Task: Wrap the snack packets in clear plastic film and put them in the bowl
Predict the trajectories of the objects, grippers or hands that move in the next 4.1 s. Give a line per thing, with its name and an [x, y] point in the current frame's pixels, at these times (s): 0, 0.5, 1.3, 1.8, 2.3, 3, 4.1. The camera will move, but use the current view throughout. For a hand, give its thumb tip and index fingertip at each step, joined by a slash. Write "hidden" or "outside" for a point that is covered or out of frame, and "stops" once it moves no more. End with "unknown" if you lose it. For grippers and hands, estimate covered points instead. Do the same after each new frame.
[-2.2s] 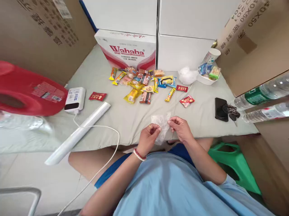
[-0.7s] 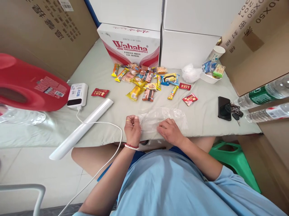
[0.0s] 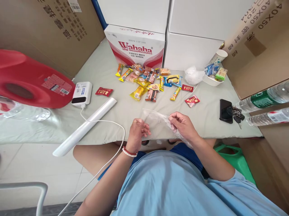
clear plastic film sheet: [163, 122] [164, 129] [163, 128] [161, 129] [164, 125] [158, 123] [161, 121]
left hand: [141, 118]/[144, 123] [159, 122]/[159, 124] [143, 125]/[148, 121] [143, 121]/[143, 122] [151, 125]/[153, 127] [144, 122]/[141, 111] [146, 123]/[143, 112]
right hand: [169, 117]/[170, 121] [166, 119]/[166, 121] [180, 119]/[179, 114] [173, 116]/[173, 118] [172, 108]/[174, 113] [174, 131]/[168, 124] unknown

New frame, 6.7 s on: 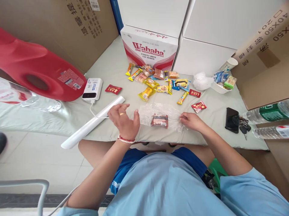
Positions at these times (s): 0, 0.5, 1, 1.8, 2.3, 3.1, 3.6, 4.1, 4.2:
clear plastic film sheet: [160, 118] [168, 119] [157, 117] [161, 120] [167, 123] [165, 119] [195, 111] [226, 80] [226, 80]
brown snack packets: [159, 121] [164, 121] [159, 121] [160, 121] [161, 120] [164, 119] [196, 111] [226, 80] [227, 80]
left hand: [138, 112]/[132, 106] [162, 121]/[165, 118] [152, 119]/[157, 117] [163, 124]/[163, 119] [162, 129]/[166, 121] [162, 121]/[162, 116] [160, 127]/[166, 123] [152, 122]/[155, 119] [152, 122]/[154, 120]
right hand: [181, 118]/[181, 119] [164, 107]/[164, 106] [162, 123]/[156, 121] [166, 122]/[162, 123] [176, 124]/[175, 124] [167, 113]/[165, 115] [198, 113]/[195, 110] [230, 79]/[227, 80] [231, 81]/[229, 80]

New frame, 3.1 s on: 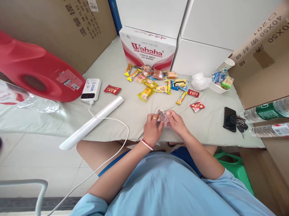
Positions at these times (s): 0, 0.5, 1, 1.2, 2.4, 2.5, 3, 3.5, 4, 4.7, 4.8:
clear plastic film sheet: [163, 118] [194, 110] [223, 79] [224, 80] [225, 67] stops
brown snack packets: [163, 118] [192, 111] [222, 80] [223, 80] [225, 67] stops
white bowl: [219, 86] [219, 86] [219, 86] [219, 86] [219, 73] [219, 72] [220, 72] [221, 72] stops
clear plastic film sheet: hidden hidden hidden hidden hidden hidden [199, 77] [207, 70] [169, 127] [170, 124] [171, 131]
left hand: [161, 121]/[161, 115] [159, 127]/[165, 122] [151, 122]/[154, 119] [151, 122]/[153, 119] [150, 122]/[153, 119] [150, 122]/[153, 119] [150, 123]/[153, 119] [149, 124]/[153, 121] [166, 123]/[165, 122] [168, 126]/[168, 125] [171, 127]/[169, 124]
right hand: [166, 113]/[163, 115] [196, 112]/[193, 110] [227, 79]/[224, 80] [228, 81]/[227, 80] unknown

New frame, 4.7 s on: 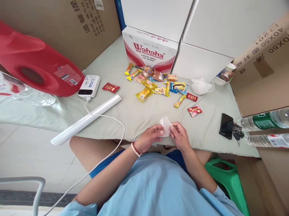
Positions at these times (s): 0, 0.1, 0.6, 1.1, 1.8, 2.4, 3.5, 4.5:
clear plastic film sheet: [165, 127] [165, 134] [163, 132] [164, 127] [159, 129] [164, 126] [161, 125] [161, 122]
left hand: [162, 129]/[163, 128] [165, 131]/[164, 127] [156, 122]/[152, 125] [152, 128]/[153, 128] [157, 127]/[153, 127] [144, 123]/[141, 121] [151, 126]/[155, 126] [143, 127]/[146, 119]
right hand: [171, 126]/[170, 128] [171, 127]/[171, 129] [176, 123]/[176, 126] [177, 120]/[177, 122] [161, 134]/[164, 122] [183, 122]/[185, 120] [170, 111]/[173, 113] [169, 107]/[166, 104]

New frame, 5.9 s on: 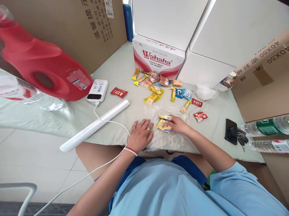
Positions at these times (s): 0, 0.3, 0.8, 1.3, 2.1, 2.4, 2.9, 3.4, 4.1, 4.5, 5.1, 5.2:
clear plastic film sheet: [168, 132] [168, 132] [168, 132] [168, 132] [168, 132] [168, 132] [168, 132] [168, 132] [168, 121] [171, 117] [172, 121] [171, 122]
yellow cookie packet: [164, 126] [164, 124] [161, 125] [169, 117] [160, 131] [167, 127] [166, 123] [165, 126] [165, 126] [168, 126] hidden hidden
yellow packet with dark stripe: [166, 118] [168, 115] [164, 121] [169, 124] [160, 128] [167, 125] [166, 121] [165, 123] [165, 123] [167, 121] stops
left hand: [152, 132]/[155, 125] [152, 132]/[155, 125] [152, 132]/[155, 125] [152, 132]/[154, 125] [153, 132]/[155, 124] [152, 132]/[154, 124] [152, 132]/[154, 124] [146, 150]/[150, 138] [145, 115]/[144, 116] [163, 126]/[167, 120] [167, 124]/[168, 123] [167, 124]/[168, 123]
right hand: [165, 121]/[164, 120] [170, 119]/[167, 112] [165, 132]/[160, 119] [169, 119]/[166, 120] [167, 130]/[159, 124] [173, 130]/[165, 117] [167, 128]/[165, 118] [181, 151]/[177, 136] [184, 117]/[183, 119] [179, 109]/[178, 108] [170, 116]/[168, 116] [170, 118]/[167, 117]

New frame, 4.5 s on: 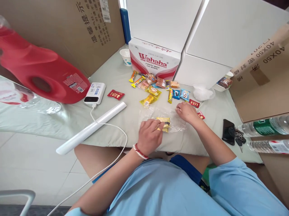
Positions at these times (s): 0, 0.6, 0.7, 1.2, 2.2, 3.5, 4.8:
clear plastic film sheet: [165, 119] [166, 123] [165, 123] [164, 124] [150, 127] [150, 125] [179, 123]
yellow packet with dark stripe: [163, 123] [165, 124] [164, 125] [164, 124] [161, 124] [159, 123] [170, 125]
left hand: [158, 127]/[163, 122] [164, 126]/[165, 125] [164, 126]/[165, 124] [164, 126]/[165, 125] [149, 127]/[149, 125] [160, 132]/[164, 125] [171, 128]/[166, 121]
right hand: [175, 110]/[175, 109] [166, 117]/[164, 118] [166, 120]/[163, 119] [165, 119]/[164, 120] [164, 135]/[157, 133] [163, 120]/[159, 120] [175, 125]/[174, 119]

